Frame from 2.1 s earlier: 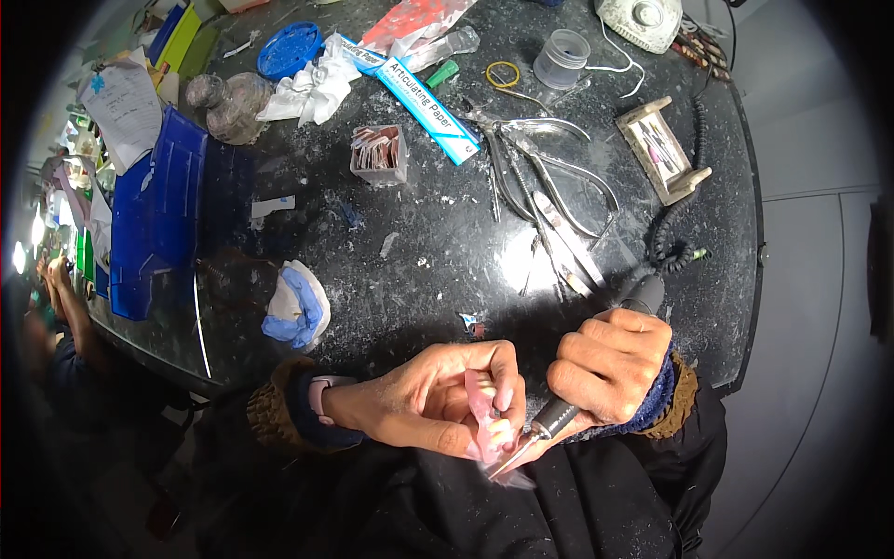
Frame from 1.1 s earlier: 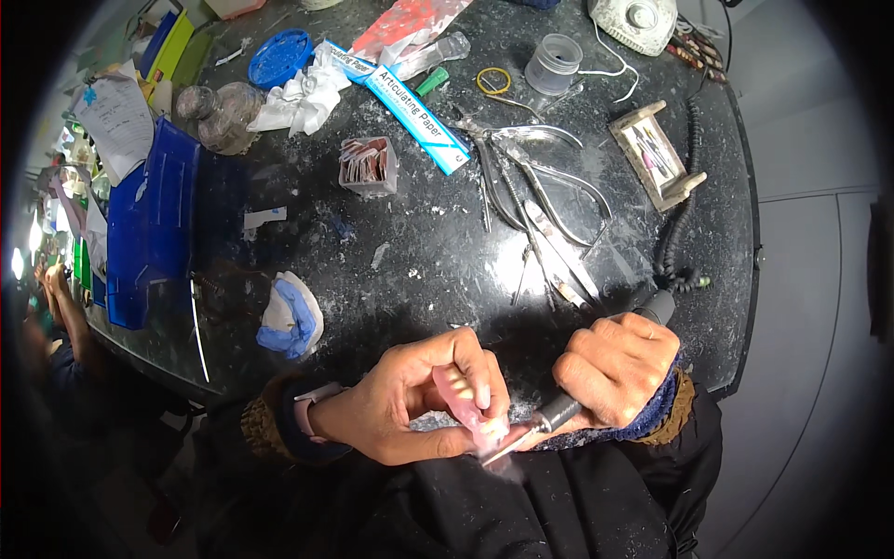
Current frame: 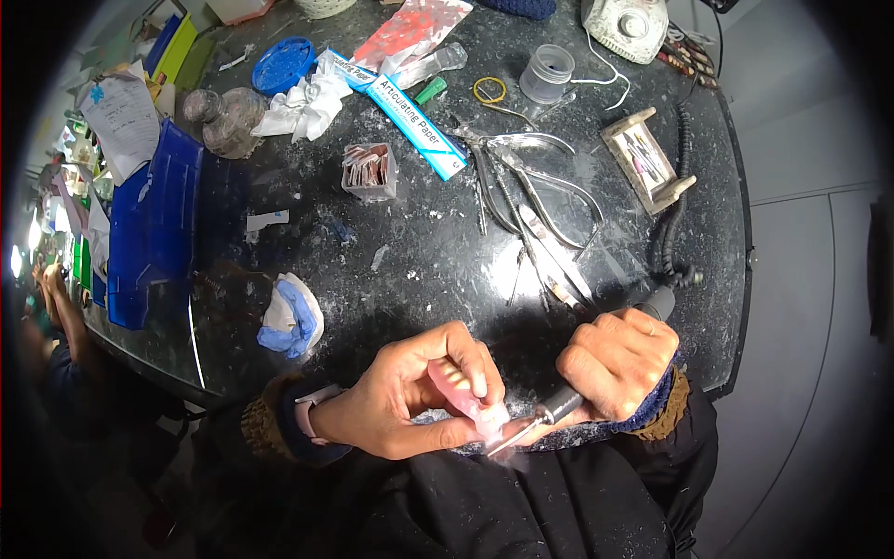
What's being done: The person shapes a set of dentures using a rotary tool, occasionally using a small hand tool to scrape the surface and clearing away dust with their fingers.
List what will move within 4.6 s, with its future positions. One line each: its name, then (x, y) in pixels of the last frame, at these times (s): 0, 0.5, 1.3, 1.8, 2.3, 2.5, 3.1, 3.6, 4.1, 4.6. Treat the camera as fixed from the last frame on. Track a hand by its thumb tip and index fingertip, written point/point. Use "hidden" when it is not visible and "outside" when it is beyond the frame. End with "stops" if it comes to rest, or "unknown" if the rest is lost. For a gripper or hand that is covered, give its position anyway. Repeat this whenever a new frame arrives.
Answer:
pink denture: (468, 401) (472, 399) (474, 400) (476, 404) (475, 406) (475, 407) (467, 400) (483, 405) (503, 406) (504, 406)
dark grey rotary handpiece: (595, 375) (596, 368) (597, 368) (599, 367) (599, 368) (599, 372) (598, 371) (589, 401) (596, 399) (592, 395)
left hand: (474, 437)/(479, 387) (475, 438)/(484, 386) (480, 438)/(486, 388) (484, 441)/(487, 391) (483, 445)/(488, 394) (483, 443)/(488, 395) (477, 433)/(477, 392) (481, 412)/(449, 381) (480, 428)/(486, 391) (479, 436)/(489, 396)
right hand: (519, 411)/(587, 367) (527, 401)/(587, 360) (528, 401)/(591, 360) (551, 393)/(587, 358) (537, 398)/(590, 357) (543, 393)/(592, 359) (564, 380)/(589, 361) (528, 387)/(524, 363) (532, 392)/(536, 358) (531, 391)/(529, 347)

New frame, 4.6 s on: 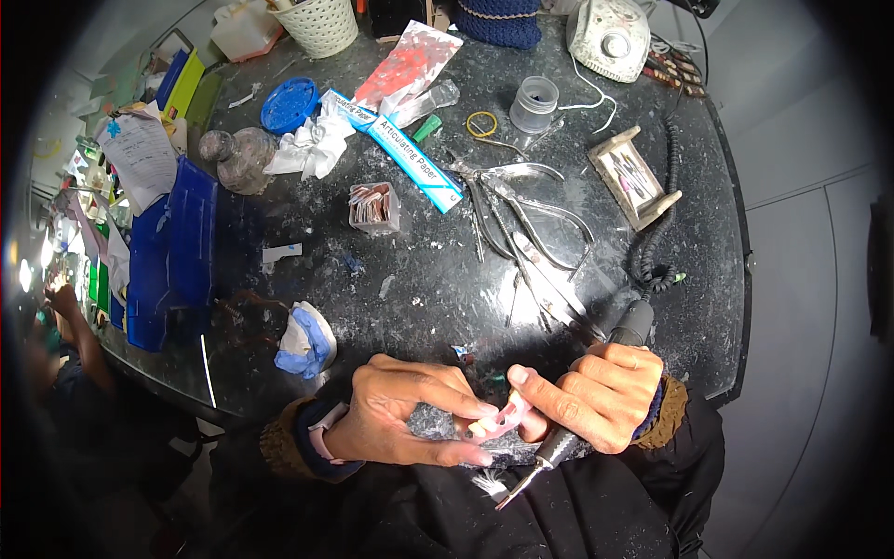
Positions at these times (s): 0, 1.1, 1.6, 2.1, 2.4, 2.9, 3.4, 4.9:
dark grey rotary handpiece: (585, 405) (584, 406) (580, 374) (579, 379) (581, 381) stops
left hand: (479, 446)/(487, 408) (489, 475)/(516, 365) (497, 441)/(511, 377) (493, 428)/(512, 375) (491, 428)/(513, 382) (492, 427)/(514, 384) (490, 425)/(513, 380) (492, 431)/(507, 379)
right hand: (528, 404)/(522, 363) (527, 433)/(528, 363) (515, 461)/(585, 374) (515, 454)/(590, 375) (518, 440)/(588, 378) (522, 437)/(586, 377) (525, 435)/(580, 374) (538, 431)/(573, 378)

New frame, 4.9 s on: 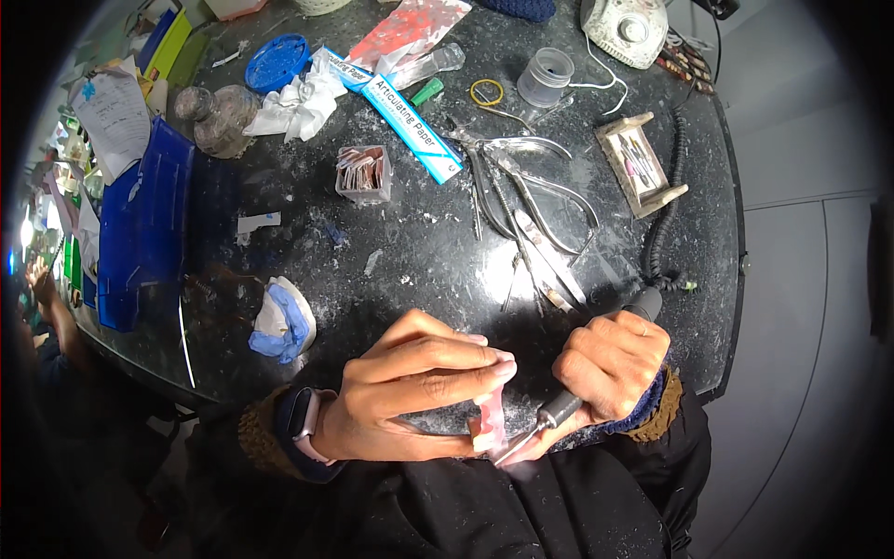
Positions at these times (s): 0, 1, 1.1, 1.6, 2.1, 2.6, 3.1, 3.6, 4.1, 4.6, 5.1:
pink denture: (489, 416) (486, 423) (489, 419) (471, 380) (378, 332) (366, 344) (382, 345) (430, 370) (436, 374) (446, 383) (443, 371)
dark grey rotary handpiece: (585, 382) (616, 376) (623, 373) (718, 214) (663, 152) stops
flat metal scalpel: (552, 259) (552, 259) (552, 259) (552, 259) (552, 259) (552, 259) (689, 263) (624, 309) (617, 350) (611, 330) (585, 329)
left hand: (487, 425)/(509, 371) (490, 432)/(511, 378) (490, 425)/(509, 380) (476, 407)/(469, 326) (422, 374)/(320, 259) (408, 366)/(302, 312) (423, 382)/(330, 315) (446, 403)/(405, 328) (457, 385)/(420, 351) (451, 349)/(385, 355) (445, 361)/(411, 359)
right hand: (534, 424)/(573, 370) (548, 440)/(604, 348) (553, 433)/(607, 342) (710, 223)/(727, 195) (640, 159)/(652, 125) (582, 292)/(594, 284) (656, 274)/(668, 260) (583, 358)/(575, 336) (529, 379)/(527, 358) (515, 370)/(548, 342) (519, 364)/(550, 324)

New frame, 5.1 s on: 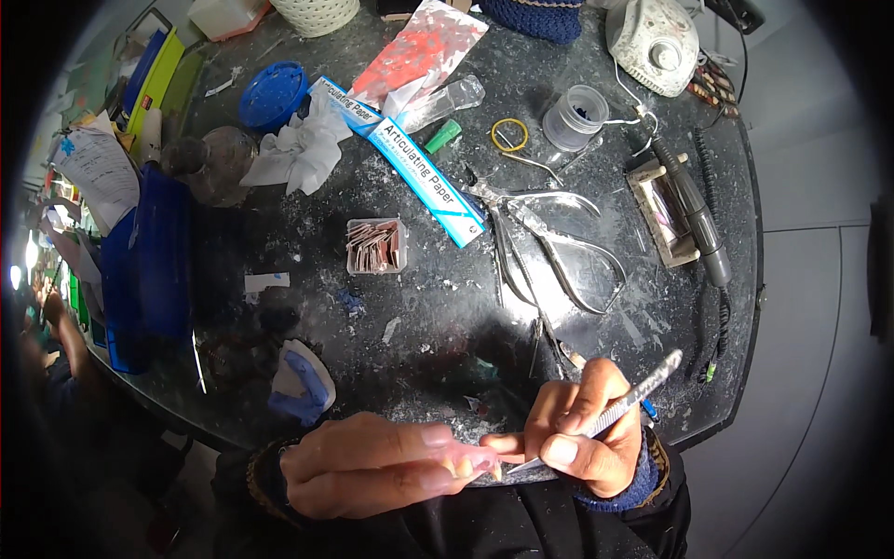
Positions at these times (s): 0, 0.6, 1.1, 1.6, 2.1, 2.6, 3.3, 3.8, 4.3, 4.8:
pink denture: (468, 461) (469, 448) (489, 450) (473, 440) (485, 436) (479, 453) (472, 458) (470, 446) (469, 444) (465, 436)
flat metal scalpel: (605, 418) (613, 471) (596, 407) (609, 447) (607, 405) (585, 400) (625, 441) (580, 517) (571, 521) (566, 517)
left hand: (468, 446)/(438, 459) (465, 456)/(459, 436) (477, 449)/(464, 469) (443, 442)/(450, 436) (462, 433)/(455, 454) (450, 441)/(457, 445) (454, 450)/(449, 461) (457, 439)/(456, 452) (459, 445)/(457, 448) (448, 433)/(455, 426)
right hand: (539, 451)/(572, 416) (521, 477)/(568, 455) (536, 425)/(570, 405) (529, 460)/(574, 427) (529, 418)/(573, 416) (539, 420)/(563, 402) (536, 452)/(586, 424) (514, 485)/(554, 481) (500, 487)/(543, 488) (503, 482)/(541, 485)

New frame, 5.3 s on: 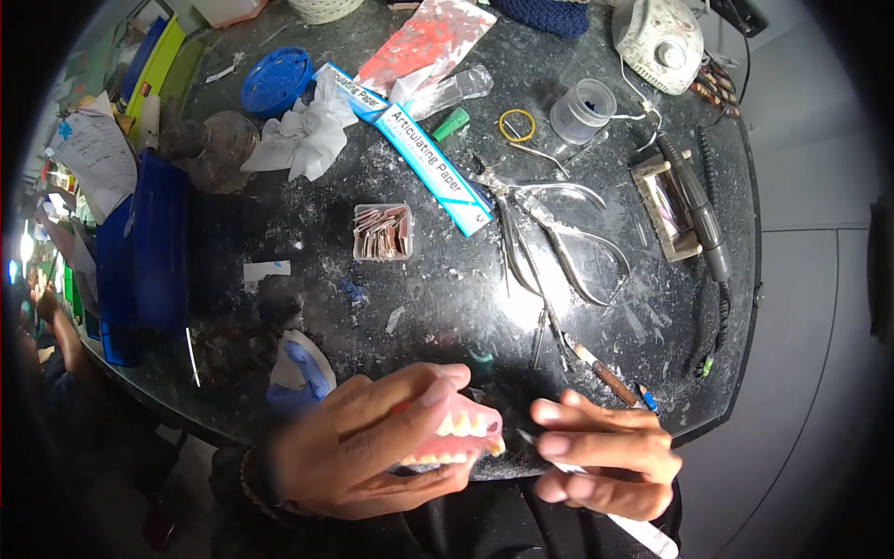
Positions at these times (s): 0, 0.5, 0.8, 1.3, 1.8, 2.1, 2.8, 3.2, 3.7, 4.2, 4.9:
pink denture: (461, 432) (467, 435) (466, 439) (492, 414) (493, 416) (491, 415) (485, 420) (486, 422) (487, 424) (501, 404) (499, 418)
flat metal scalpel: (601, 502) (567, 504) (543, 485) (580, 481) (578, 474) (572, 477) (572, 471) (566, 477) (567, 483) (653, 404) (558, 336)
left hand: (465, 442)/(455, 389) (477, 456)/(441, 406) (472, 433)/(458, 388) (478, 458)/(493, 362) (481, 462)/(500, 366) (480, 461)/(500, 367) (477, 464)/(492, 369) (479, 467)/(493, 368) (482, 468)/(501, 372) (474, 446)/(494, 391) (476, 475)/(457, 452)
right hand: (528, 488)/(566, 477) (516, 493)/(524, 493) (530, 484)/(517, 477) (515, 458)/(575, 469) (499, 461)/(555, 465) (497, 468)/(549, 464) (522, 488)/(562, 469) (501, 475)/(539, 469) (506, 490)/(558, 483) (689, 359)/(654, 374) (680, 222)/(701, 178)

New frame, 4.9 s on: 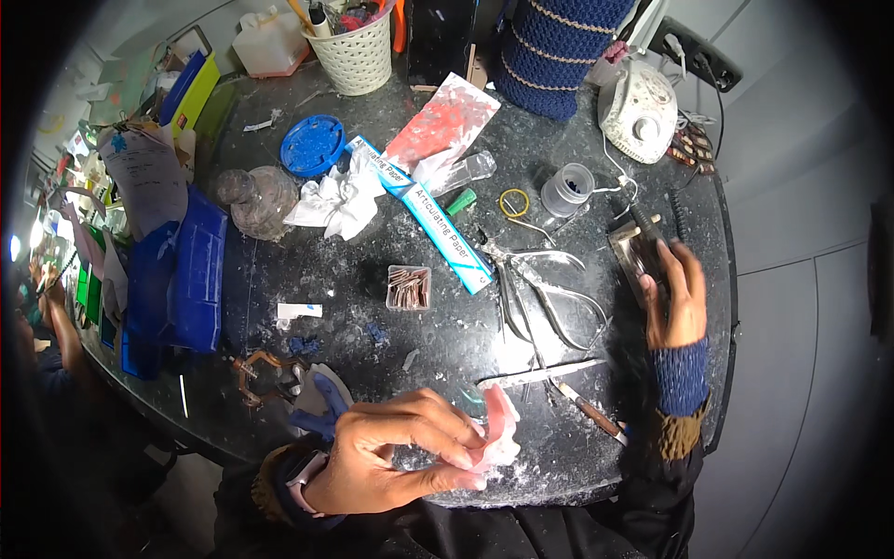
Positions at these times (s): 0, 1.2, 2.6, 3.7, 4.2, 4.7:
pink denture: (494, 430) (470, 419) (474, 428) (478, 430) stops
dark grey rotary handpiece: (666, 261) (579, 411) (585, 417) stops
left hand: (476, 479)/(461, 457) (470, 464)/(473, 450) (474, 471)/(478, 452) (477, 473)/(479, 452) (477, 478)/(478, 460) (479, 484)/(480, 468)
right hand: (649, 274)/(665, 235) (490, 461)/(563, 408) (520, 445)/(574, 411) (526, 448)/(581, 406) (509, 449)/(582, 407) (521, 454)/(577, 410)

